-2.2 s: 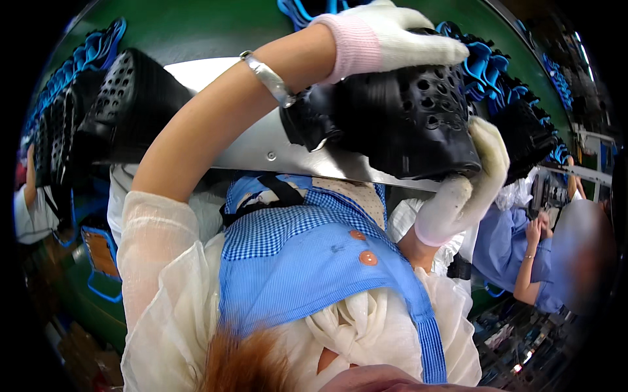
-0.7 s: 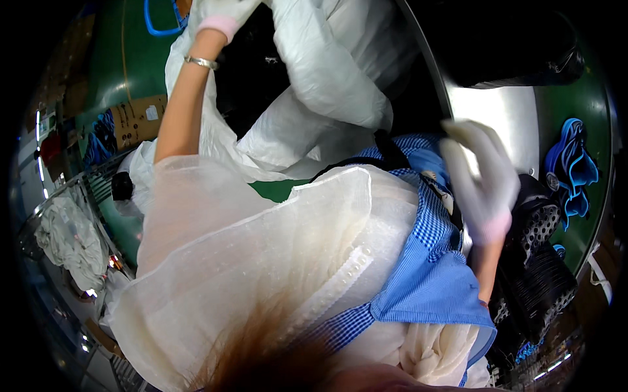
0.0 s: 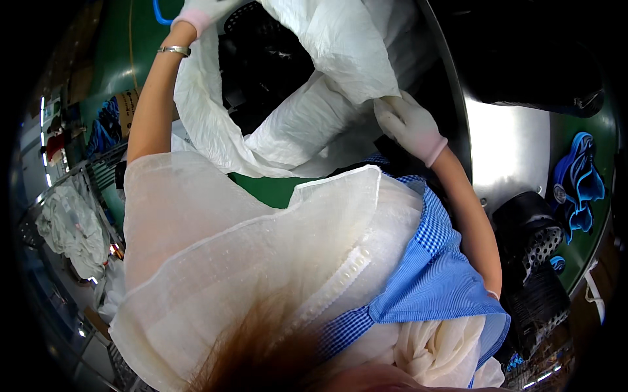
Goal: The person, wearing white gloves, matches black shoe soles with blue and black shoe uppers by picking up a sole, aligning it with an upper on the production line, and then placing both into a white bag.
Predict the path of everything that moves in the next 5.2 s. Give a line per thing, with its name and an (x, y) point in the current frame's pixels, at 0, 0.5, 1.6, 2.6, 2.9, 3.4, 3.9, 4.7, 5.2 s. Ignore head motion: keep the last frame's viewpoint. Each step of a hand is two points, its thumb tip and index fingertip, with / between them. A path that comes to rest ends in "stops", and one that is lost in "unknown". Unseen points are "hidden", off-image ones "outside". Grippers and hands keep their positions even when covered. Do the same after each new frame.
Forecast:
large white woven bag: (299, 83) (299, 82) (301, 91) (301, 93) (304, 90) (293, 91) (286, 88) (344, 70) (517, 93)
stack of black perforated shoe forms: hidden hidden hidden hidden hidden hidden (215, 110) (210, 65) (564, 260)
left hand: outside (227, 65)/(217, 52) (234, 72)/(220, 69) (237, 70)/(226, 63) (239, 69)/(227, 62) (221, 71)/(211, 65) (195, 77)/(193, 68) (162, 20)/outside unknown
right hand: (379, 116)/(377, 100) (389, 116)/(391, 98) (392, 119)/(397, 110) (390, 125)/(391, 117) (390, 125)/(389, 118) (391, 126)/(390, 122) (390, 122)/(388, 117) (396, 120)/(394, 110) (473, 308)/(497, 292)

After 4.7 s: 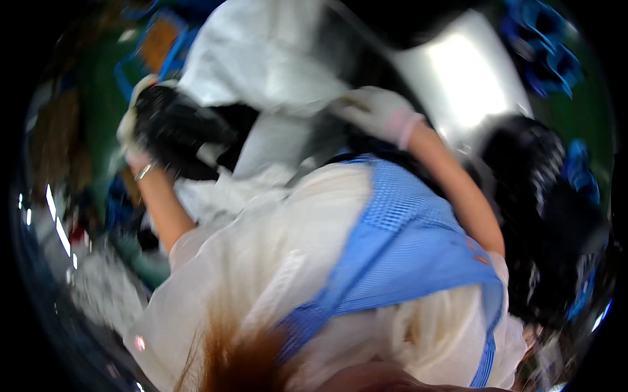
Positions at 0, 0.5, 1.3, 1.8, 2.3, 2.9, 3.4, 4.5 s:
large white woven bag: (270, 93) (377, 19) (377, 19) (377, 19) (377, 19) (266, 118) (270, 123) (276, 121)
stack of black perforated shoe forms: (564, 240) (564, 240) (564, 240) (581, 245) (573, 247) (562, 231) stops
stack of black perforated shoe forms: (179, 132) (555, 151) (539, 169) (533, 173) stops
right hand: (346, 113)/(344, 104) (482, 264)/(503, 236) (551, 281)/(575, 256) (561, 313)/(583, 273) (580, 320)/(601, 286) unknown

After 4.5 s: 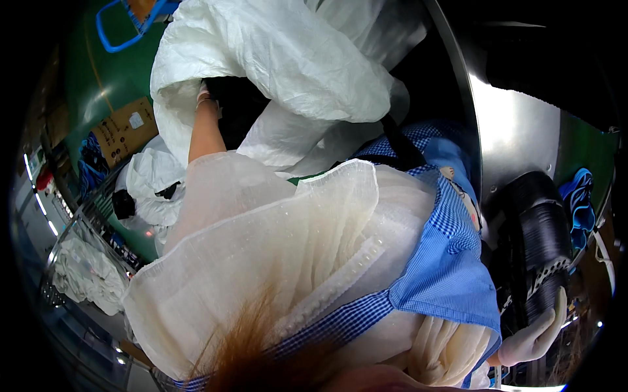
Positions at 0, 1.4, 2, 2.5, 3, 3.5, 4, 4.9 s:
large white woven bag: (280, 78) (284, 72) (285, 64) (285, 64) (282, 61) (289, 76) outside outside
stack of black perforated shoe forms: hidden hidden hidden hidden hidden (207, 86) (343, 53) (553, 265)
left hand: (209, 63)/(204, 60) (210, 48)/(205, 44) (210, 41)/(204, 36) (207, 35)/(201, 31) (177, 46)/(172, 42) (198, 102)/(182, 69) (306, 113)/(321, 34) (557, 249)/(539, 238)
right hand: (555, 314)/(564, 292) (556, 281)/(560, 263) (552, 277)/(554, 262) (547, 269)/(548, 253) (535, 253)/(536, 239) (524, 232)/(531, 216) (484, 228)/(508, 214) (530, 319)/(558, 309)

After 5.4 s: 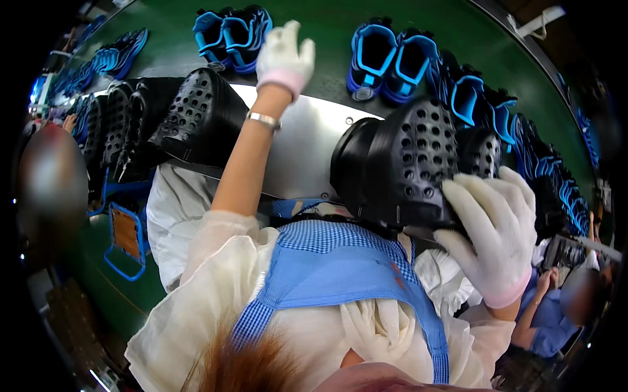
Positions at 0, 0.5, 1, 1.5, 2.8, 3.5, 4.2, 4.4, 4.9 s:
stack of black perforated shoe forms: (410, 165) (420, 168) (423, 170) (429, 168) stops
blue and black sneaker: (213, 39) (213, 27) (349, 30) (356, 39) (355, 31) (312, 20) (310, 37) (309, 38) (303, 36)
blue and black sneaker: (246, 37) (247, 39) (391, 55) (341, 51) stops
black perforated shoe form: hidden hidden hidden hidden (329, 42) (333, 33) (323, 31) hidden hidden
left hand: (309, 40)/(291, 23) (238, 39)/(227, 44) (384, 44)/(368, 38) (351, 2)/(346, 3) outside (312, 35)/(318, 37) (350, 72)/(345, 74) (350, 72)/(342, 74) (346, 66)/(336, 72)
right hand: (444, 235)/(454, 189) (442, 252)/(459, 197) (437, 259)/(464, 197) (448, 250)/(475, 197) (362, 43)/(373, 25) (341, 33)/(370, 39) (323, 46)/(340, 46) (323, 50)/(334, 48) (333, 42)/(330, 39)

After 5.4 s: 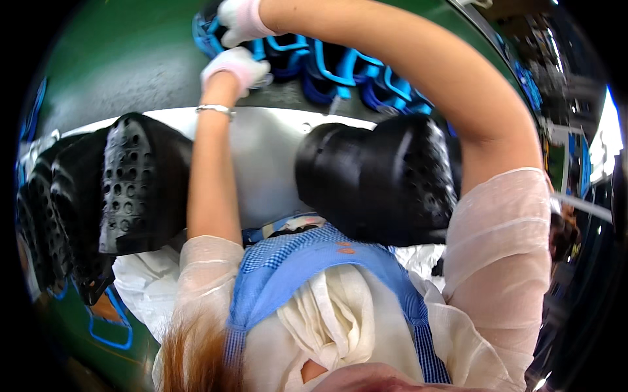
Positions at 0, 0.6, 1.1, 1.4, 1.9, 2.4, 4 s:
stack of black perforated shoe forms: (453, 167) (453, 167) (433, 189) (429, 189) (425, 190) (402, 178) (433, 189)
stack of black perforated shoe forms: (410, 178) (410, 178) (377, 181) (379, 194) (396, 250) (363, 213) (356, 191)
blue and black sneaker: (221, 41) (196, 38) (158, 56) stops
left hand: (262, 68)/(249, 75) (251, 65)/(234, 39) (368, 178)/(337, 102) (386, 143)/(379, 104) (425, 255)/(374, 141) (365, 181)/(349, 111) outside
right hand: (237, 37)/(240, 28) (481, 222)/(491, 182) (453, 201)/(456, 150) (457, 194)/(454, 149) (459, 199)/(452, 149) (433, 167)/(411, 145) (480, 127)/(488, 61)

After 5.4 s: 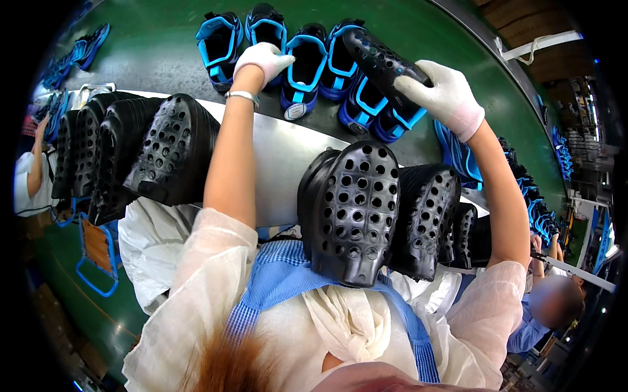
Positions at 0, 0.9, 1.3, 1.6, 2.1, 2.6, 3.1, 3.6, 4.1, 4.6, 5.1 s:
blue and black sneaker: (265, 37) (299, 56) (294, 53) (293, 50) (287, 51) (277, 56) (283, 56) (277, 85) stops
black perforated shoe form: (385, 67) (327, 59) hidden hidden hidden hidden hidden hidden hidden hidden hidden
thin bunch of black perforated shoe forms: hidden hidden hidden (315, 154) (315, 154) (315, 154) (297, 154) (304, 122) (297, 121) (337, 134) (339, 197)
left hand: (294, 58)/(280, 60) (335, 93)/(332, 84) (331, 98)/(326, 92) (335, 95)/(326, 91) (328, 93)/(320, 91) (320, 90)/(315, 87) (315, 81)/(305, 78) (282, 94)/(282, 92) (285, 83)/(315, 87) (328, 99)/(342, 103) (346, 143)/(357, 113)
right hand: (399, 81)/(414, 87) (324, 58)/(354, 58) (310, 65)/(328, 66) (309, 62)/(322, 65) (311, 55)/(312, 54) (296, 50)/(307, 51) (300, 154)/(289, 122) (316, 111)/(304, 90) (307, 115)/(307, 94) (362, 139)/(360, 114) (375, 299)/(386, 225)

